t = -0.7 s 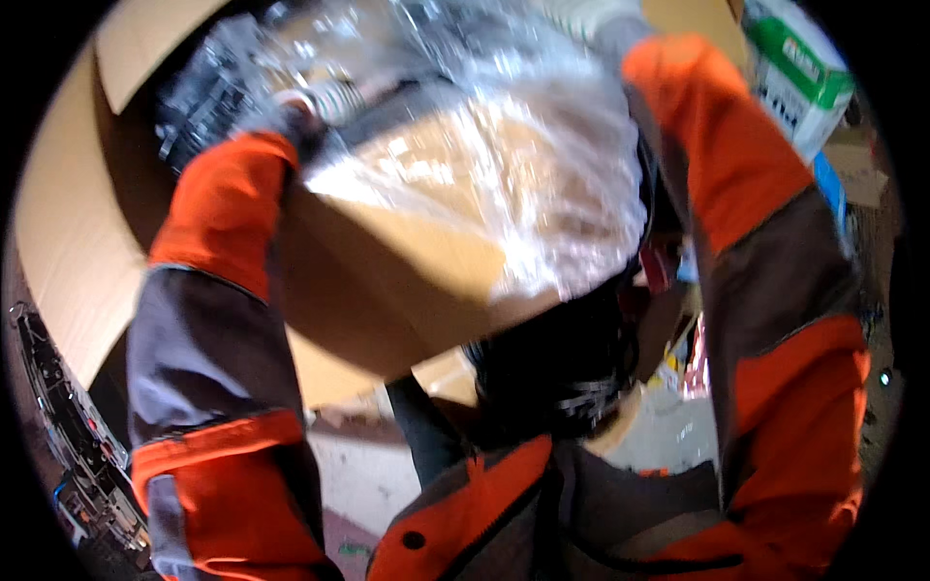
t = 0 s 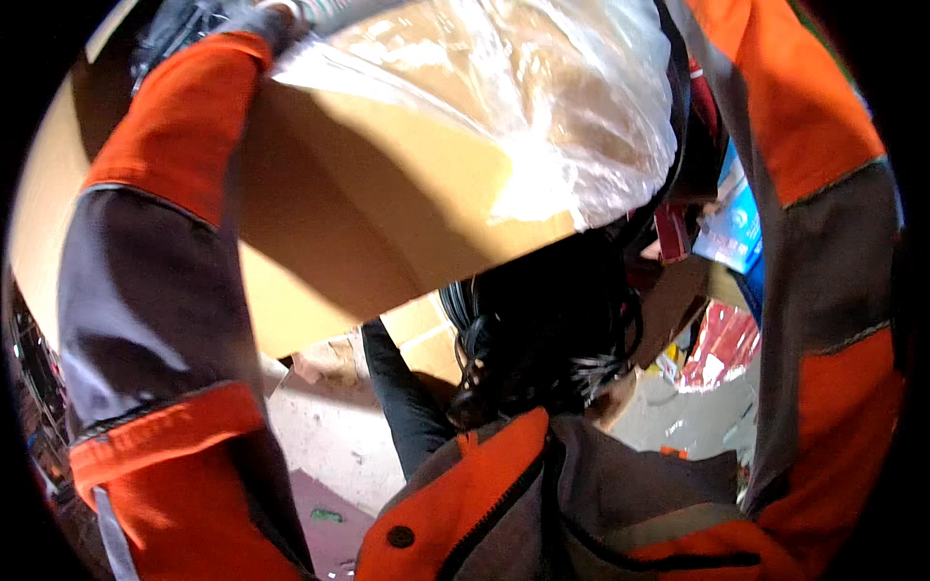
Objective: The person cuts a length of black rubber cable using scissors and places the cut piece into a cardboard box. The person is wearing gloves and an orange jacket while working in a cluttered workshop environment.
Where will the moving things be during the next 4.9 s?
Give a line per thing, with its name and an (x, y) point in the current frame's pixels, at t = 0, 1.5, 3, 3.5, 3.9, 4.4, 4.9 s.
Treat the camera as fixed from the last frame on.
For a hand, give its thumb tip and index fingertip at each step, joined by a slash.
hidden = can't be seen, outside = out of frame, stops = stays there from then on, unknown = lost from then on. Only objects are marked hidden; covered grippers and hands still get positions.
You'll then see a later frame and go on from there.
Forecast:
short black rubber strip: hidden (662, 326) (650, 493) (600, 460) hidden hidden hidden
clear plastic bag: (523, 87) (579, 334) (656, 358) (656, 358) (599, 409) (597, 404) (604, 425)
coil of black rubber strip: hidden (637, 513) (637, 513) (637, 513) (637, 513) (599, 402) (606, 387)
left hand: (389, 3)/(367, 8) (584, 359)/(571, 337) (591, 404)/(598, 364) (567, 417)/(593, 408) (541, 381)/(545, 360) (565, 381)/(557, 368) (594, 344)/(576, 339)

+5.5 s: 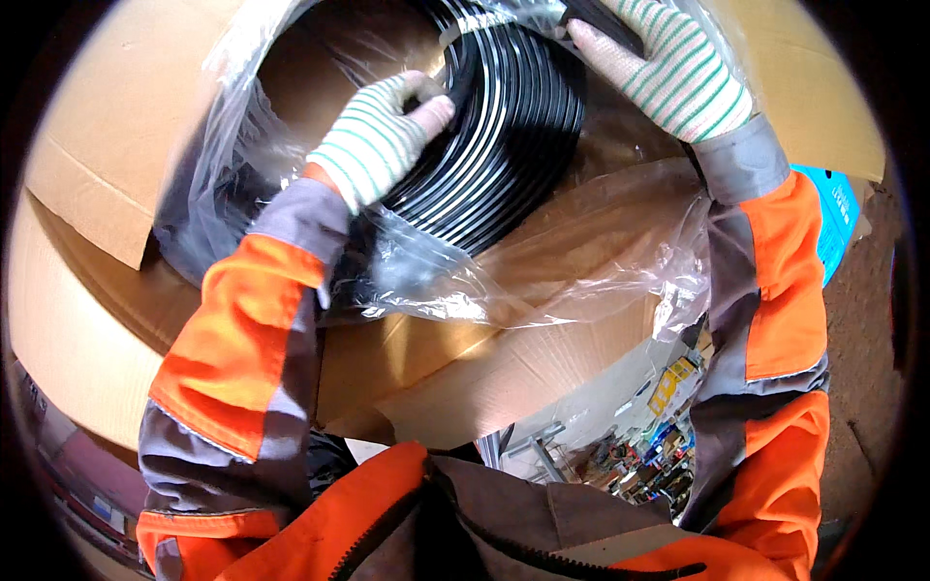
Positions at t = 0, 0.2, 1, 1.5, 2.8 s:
short black rubber strip: (607, 23) (588, 42) (501, 75) (487, 70) (628, 292)
clear plastic bag: (472, 261) (461, 260) (433, 244) (433, 244) (557, 126)
coil of black rubber strip: (494, 153) (489, 148) (507, 130) (502, 134) (462, 202)
left hand: (445, 109)/(442, 114) (421, 76)/(446, 84) (363, 37)/(390, 48) (372, 40)/(401, 55) (412, 119)/(397, 116)
right hand: (579, 32)/outside (571, 66)/(547, 25) (520, 112)/(521, 115) (517, 103)/(527, 119) (617, 300)/(640, 277)

